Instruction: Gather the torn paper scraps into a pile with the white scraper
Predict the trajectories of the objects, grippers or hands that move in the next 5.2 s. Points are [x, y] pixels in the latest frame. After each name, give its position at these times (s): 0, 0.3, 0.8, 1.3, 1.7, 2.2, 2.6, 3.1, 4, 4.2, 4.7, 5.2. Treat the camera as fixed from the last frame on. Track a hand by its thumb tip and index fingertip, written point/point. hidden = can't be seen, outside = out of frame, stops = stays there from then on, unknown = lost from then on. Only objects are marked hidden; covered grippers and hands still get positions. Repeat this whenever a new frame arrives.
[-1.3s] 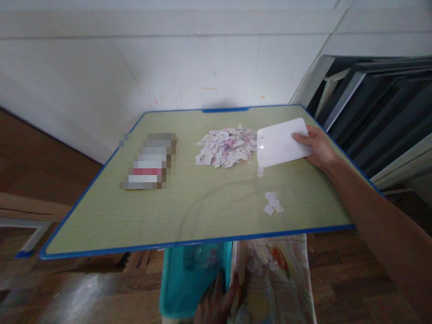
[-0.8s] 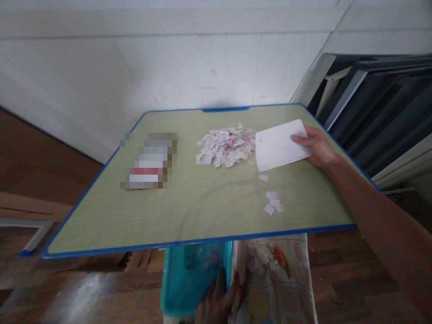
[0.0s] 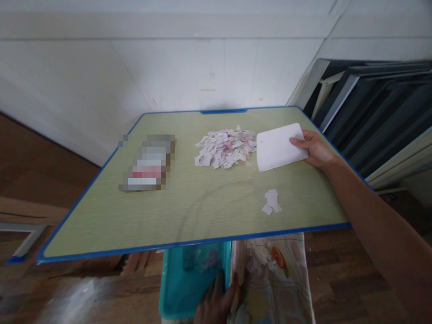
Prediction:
white plastic scraper: [281, 148] [280, 153] [292, 193] [294, 202] [295, 206] [282, 202] [242, 187] [279, 142] [281, 149] [282, 148] [280, 146] [276, 151]
small clump of torn paper scraps: [272, 202] [272, 202] [274, 226] [273, 234] hidden hidden hidden hidden hidden hidden hidden hidden
left hand: [220, 311]/[234, 275] [217, 297]/[236, 275] [222, 313]/[235, 274] [221, 312]/[235, 274] [222, 312]/[234, 274] [223, 311]/[235, 273] [216, 297]/[236, 273] [214, 305]/[234, 274] [218, 303]/[235, 274] [221, 304]/[235, 274] [218, 310]/[233, 275] [224, 313]/[233, 275]
right hand: [291, 141]/[286, 138] [292, 151]/[288, 150] [306, 193]/[306, 192] [309, 202]/[308, 200] [311, 208]/[309, 203] [296, 200]/[297, 200] [257, 181]/[249, 177] [290, 142]/[291, 137] [291, 145]/[291, 143] [292, 144]/[291, 143] [292, 144]/[289, 143] [289, 147]/[287, 148]

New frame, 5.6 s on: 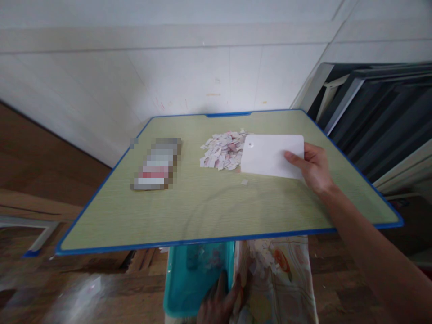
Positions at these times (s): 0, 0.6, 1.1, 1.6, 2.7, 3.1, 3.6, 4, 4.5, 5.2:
white plastic scraper: [273, 156] [267, 157] [273, 155] [259, 167] [265, 167] [268, 168] [249, 177] [268, 160] [256, 159] [264, 164]
left hand: [228, 317]/[236, 276] [227, 318]/[235, 276] [226, 317]/[235, 276] [230, 320]/[235, 275] [231, 322]/[237, 275] [233, 323]/[237, 276] [237, 321]/[238, 275] [235, 323]/[238, 277] [227, 315]/[238, 276] [236, 320]/[240, 277]
right hand: [287, 153]/[283, 152] [279, 161]/[274, 157] [285, 155]/[282, 153] [274, 169]/[270, 167] [278, 170]/[278, 172] [285, 169]/[280, 170] [266, 179]/[260, 178] [279, 160]/[276, 161] [271, 162]/[267, 163] [277, 161]/[275, 164]

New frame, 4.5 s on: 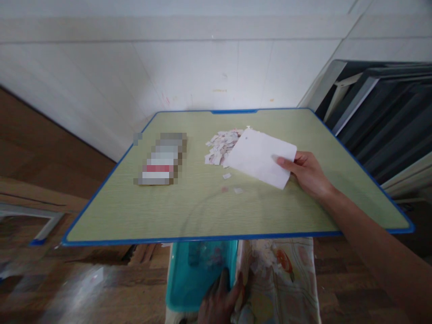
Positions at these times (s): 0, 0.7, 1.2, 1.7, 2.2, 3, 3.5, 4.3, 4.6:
white plastic scraper: [263, 157] [270, 163] [269, 164] [271, 165] [278, 161] [281, 164] [285, 161] [297, 153] [280, 153]
left hand: [227, 311]/[239, 274] [236, 316]/[240, 275] [236, 322]/[240, 274] [237, 322]/[240, 274] [232, 311]/[241, 274] [239, 321]/[240, 274] [228, 307]/[241, 272] [223, 306]/[241, 274] [229, 310]/[241, 274]
right hand: [279, 161]/[273, 162] [284, 160]/[282, 164] [285, 161]/[284, 165] [284, 161]/[282, 165] [292, 159]/[292, 164] [294, 160]/[296, 166] [297, 157]/[301, 164] [311, 151]/[312, 155] [293, 155]/[293, 161]

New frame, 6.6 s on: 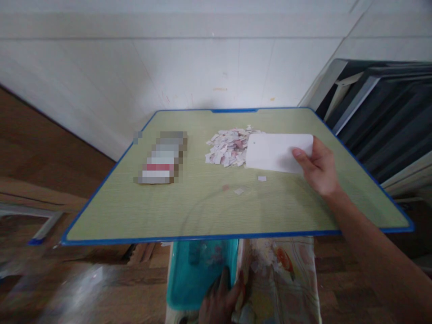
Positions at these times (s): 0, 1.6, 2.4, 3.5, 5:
white plastic scraper: [279, 153] [292, 147] [300, 145] [292, 156] [299, 157]
left hand: [228, 319]/[239, 273] [228, 308]/[239, 272] [231, 312]/[239, 274] [227, 309]/[240, 271] [233, 316]/[240, 273]
right hand: [295, 150]/[294, 148] [308, 146]/[304, 141] [314, 143]/[313, 139] [307, 148]/[306, 149] [315, 149]/[316, 150]

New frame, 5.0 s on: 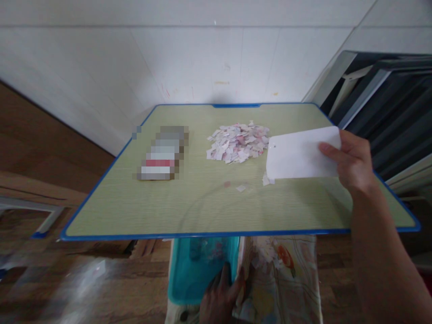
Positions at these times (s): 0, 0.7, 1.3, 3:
right hand: [320, 146]/[322, 146] [316, 143]/[314, 137] [316, 146]/[314, 144] [316, 147]/[317, 147]

